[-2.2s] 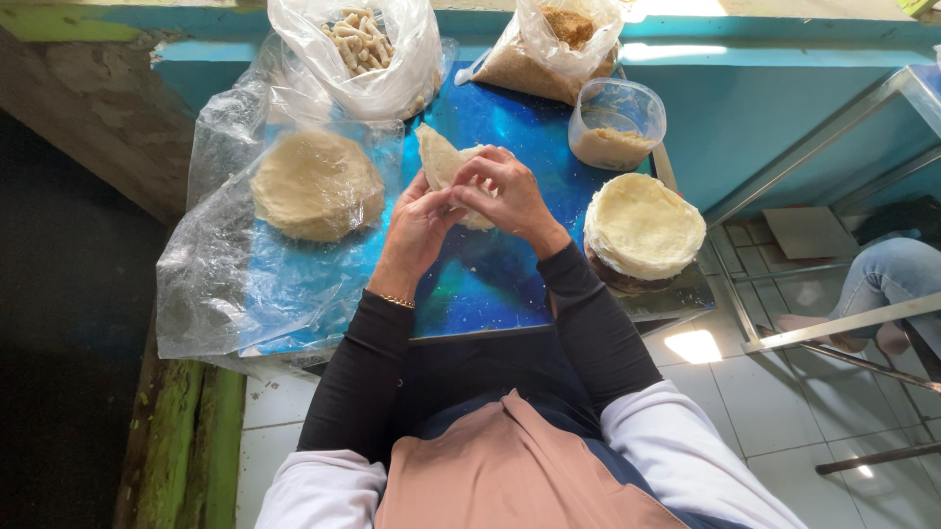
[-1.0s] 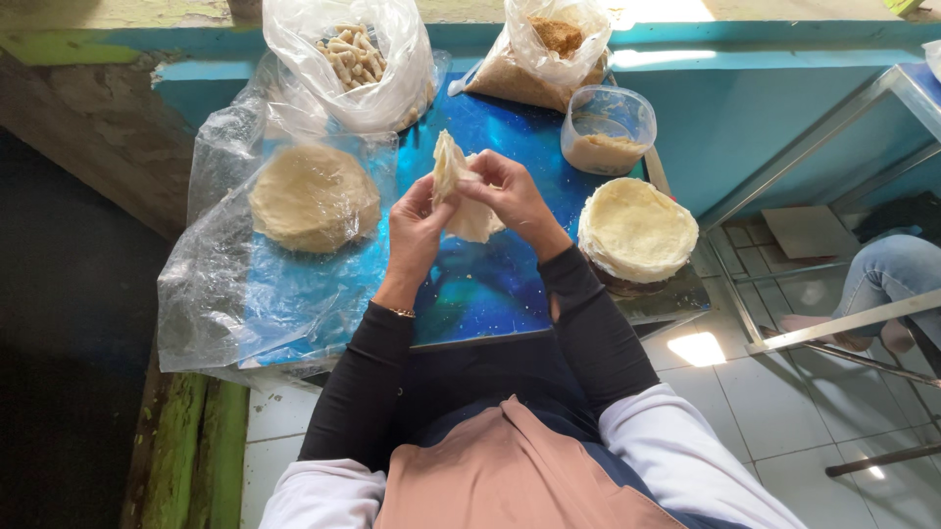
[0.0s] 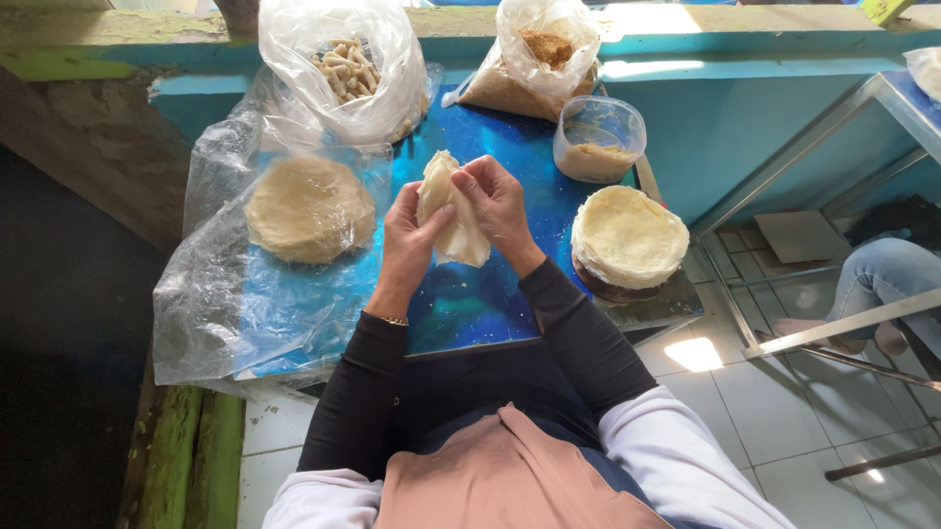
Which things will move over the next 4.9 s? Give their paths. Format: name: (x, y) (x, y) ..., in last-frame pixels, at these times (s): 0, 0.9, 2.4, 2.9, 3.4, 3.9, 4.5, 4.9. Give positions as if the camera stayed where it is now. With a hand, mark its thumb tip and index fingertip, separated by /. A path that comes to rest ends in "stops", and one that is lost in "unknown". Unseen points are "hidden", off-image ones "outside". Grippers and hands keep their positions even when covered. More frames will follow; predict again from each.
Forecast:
bunch of thin round pastry wrappers: (451, 212) (445, 211) (370, 192) (367, 191) (404, 196) (427, 195) (437, 201) (453, 209)
thin round pastry wrapper: hidden hidden (463, 201) (428, 209) (477, 195) stops
left hand: (451, 205)/(442, 185) (422, 194)/(420, 184) (333, 190)/(321, 183) (329, 193)/(314, 184) (372, 188)/(361, 173) (395, 190)/(413, 177) (403, 188)/(414, 190) (433, 201)/(435, 196)
right hand: (459, 177)/(461, 181) (455, 184)/(460, 181) (509, 142)/(510, 144) (485, 174)/(491, 172) (490, 168)/(499, 153) (428, 232)/(444, 202) (451, 202)/(449, 199) (440, 205)/(449, 187)

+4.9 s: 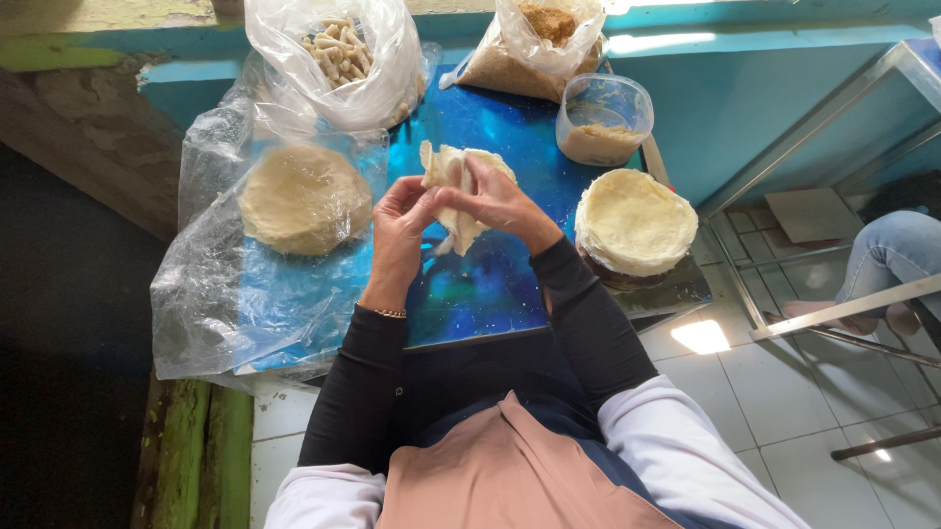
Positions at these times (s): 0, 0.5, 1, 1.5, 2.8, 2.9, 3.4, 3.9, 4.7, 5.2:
bunch of thin round pastry wrappers: (451, 197) (440, 188) (414, 173) (381, 174) (359, 183) (359, 183) (356, 183) (362, 181) (388, 185) (436, 186)
thin round pastry wrapper: hidden hidden (476, 174) (484, 156) (460, 190) (463, 188) (450, 171) (458, 190) (471, 197) (471, 197)
left hand: (431, 189)/(433, 183) (416, 185)/(413, 173) (378, 179)/(373, 169) (336, 179)/(331, 166) (323, 180)/(320, 167) (325, 179)/(322, 168) (322, 181)/(319, 170) (327, 178)/(322, 171) (357, 177)/(353, 169) (404, 179)/(418, 166)
right hand: (438, 193)/(447, 174) (458, 158)/(450, 162) (500, 129)/(496, 136) (536, 115)/(530, 120) (467, 148)/(466, 143) (477, 144)/(476, 141) (447, 113)/(440, 109) (482, 142)/(482, 140) (501, 167)/(506, 145) (447, 197)/(456, 178)

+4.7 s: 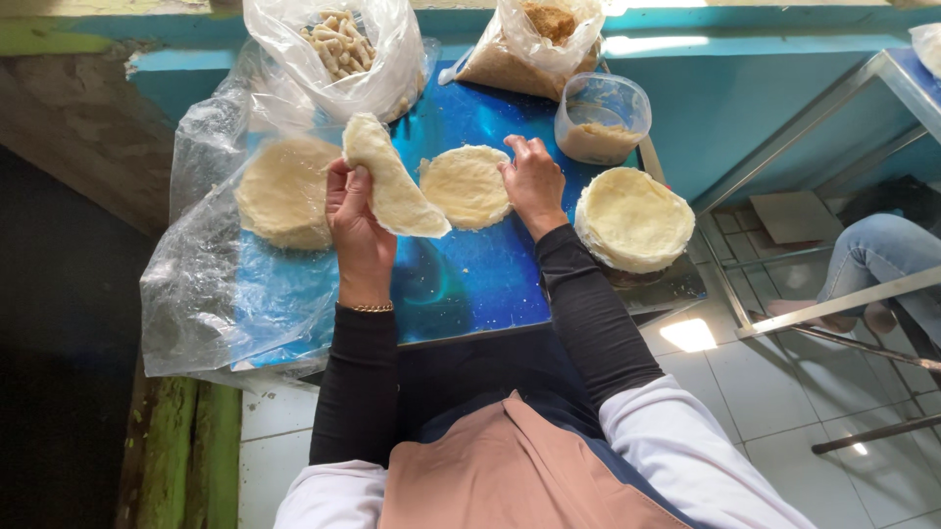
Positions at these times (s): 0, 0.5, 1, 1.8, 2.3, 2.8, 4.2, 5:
bunch of thin round pastry wrappers: (390, 179) (439, 181) (452, 193) (470, 181) (467, 192) (452, 182) (442, 182) (447, 197)
left hand: (359, 171)/(355, 163) (406, 173)/(420, 161) (425, 181)/(427, 178) (435, 183)/(443, 164) (440, 190)/(442, 166) (427, 183)/(430, 155) (442, 187)/(446, 177) (435, 188)/(429, 172)
right hand: (500, 164)/(506, 142) (449, 193)/(458, 174) (450, 199)/(462, 181) (482, 165)/(470, 128) (487, 159)/(478, 126) (468, 174)/(472, 163) (446, 197)/(464, 175) (463, 177)/(458, 170)

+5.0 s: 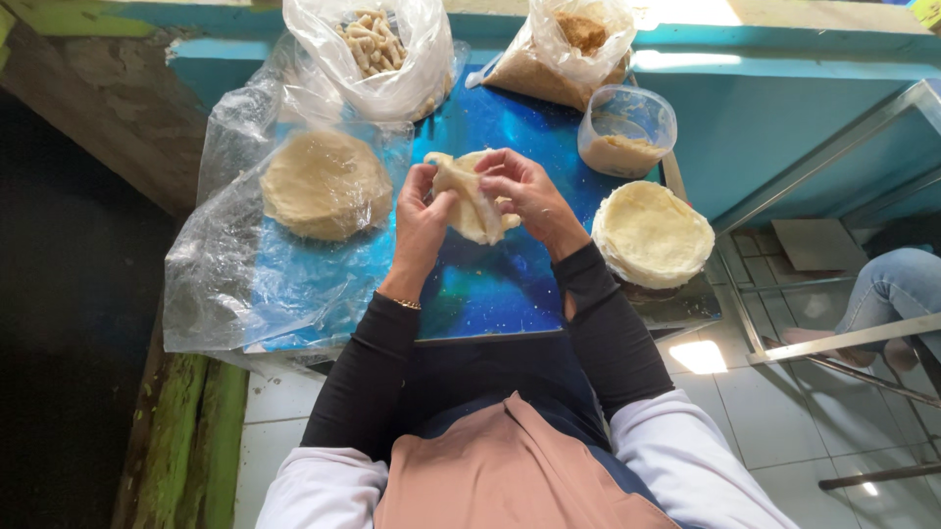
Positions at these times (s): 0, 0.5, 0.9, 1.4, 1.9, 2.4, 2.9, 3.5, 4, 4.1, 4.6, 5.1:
bunch of thin round pastry wrappers: (466, 198) (466, 199) (466, 195) (465, 189) (463, 184) (454, 190) (452, 183) (438, 183) (462, 201) stops
small torn wrapper scrap: hidden hidden hidden hidden hidden hidden hidden (446, 207) (538, 139) (536, 96) (534, 115) (534, 115)
left hand: (454, 189)/(450, 172) (479, 192)/(471, 180) (464, 182)/(456, 173) (461, 177)/(456, 169) (451, 181)/(442, 169) (436, 171)/(432, 161) (431, 172)/(426, 159) (416, 169)/(410, 153) (438, 177)/(437, 161) (443, 181)/(443, 165) (443, 175)/(441, 163) (462, 185)/(456, 174)
right hand: (484, 180)/(479, 172) (484, 190)/(486, 178) (492, 167)/(489, 168) (487, 171)/(486, 169) (481, 166)/(493, 168) (475, 184)/(476, 156) (477, 185)/(475, 167) (457, 199)/(464, 187) (563, 130)/(572, 122) (567, 91)/(580, 84) (550, 67)/(549, 60) (483, 170)/(490, 175)

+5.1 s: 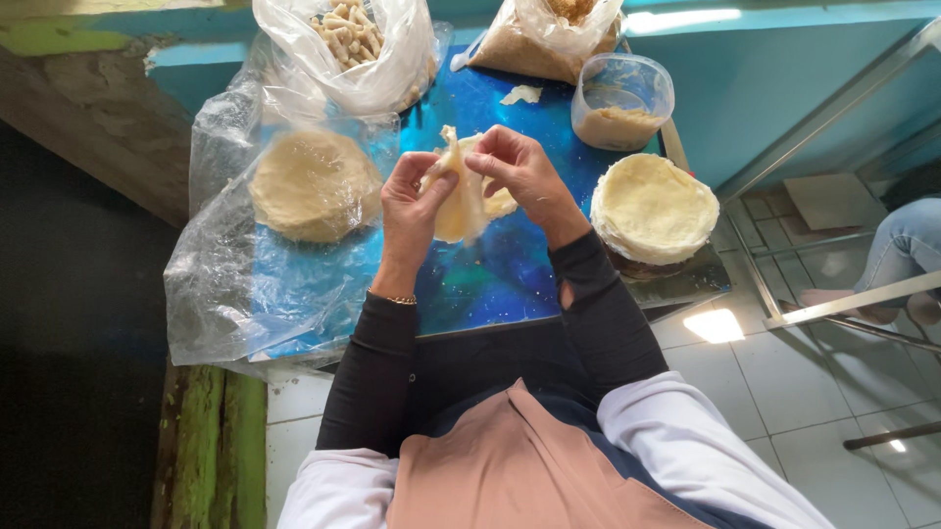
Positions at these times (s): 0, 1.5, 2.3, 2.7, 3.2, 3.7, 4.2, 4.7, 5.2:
bunch of thin round pastry wrappers: (453, 188) (432, 183) (440, 184) (425, 172) (372, 177) (374, 177) (379, 178) stops
thin round pastry wrapper: hidden (468, 184) (487, 188) (504, 160) (546, 142) (474, 175) stops
left hand: (452, 174)/(445, 164) (417, 159)/(406, 153) (416, 164)/(404, 155) (384, 157)/(373, 150) (343, 159)/(331, 158) (345, 158)/(330, 160) (348, 158)/(332, 158) stops
right hand: (472, 157)/(480, 162) (453, 182)/(459, 167) (477, 145)/(496, 144) (516, 120)/(536, 127) (558, 77)/(556, 88) (462, 201)/(457, 159) (503, 151)/(505, 142) (494, 146)/(500, 140) (485, 139)/(489, 135)

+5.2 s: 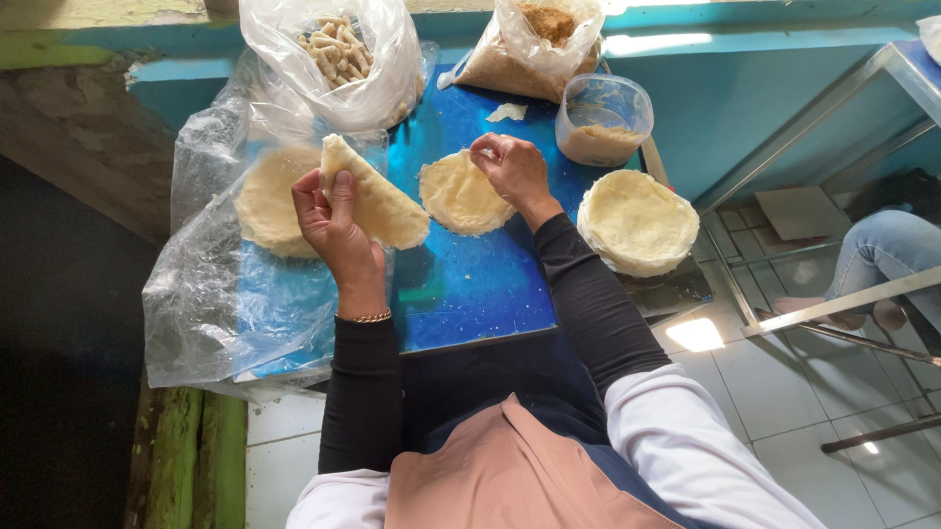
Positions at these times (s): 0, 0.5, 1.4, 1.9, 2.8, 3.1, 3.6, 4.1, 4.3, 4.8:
right hand: (472, 156)/(476, 151) (475, 160)/(478, 150) (440, 164)/(441, 162) (447, 160)/(445, 159) (438, 182)/(444, 174) (439, 197)/(443, 190) (458, 173)/(454, 168) (456, 164)/(460, 158) (456, 160)/(463, 151) (466, 151)/(470, 149)

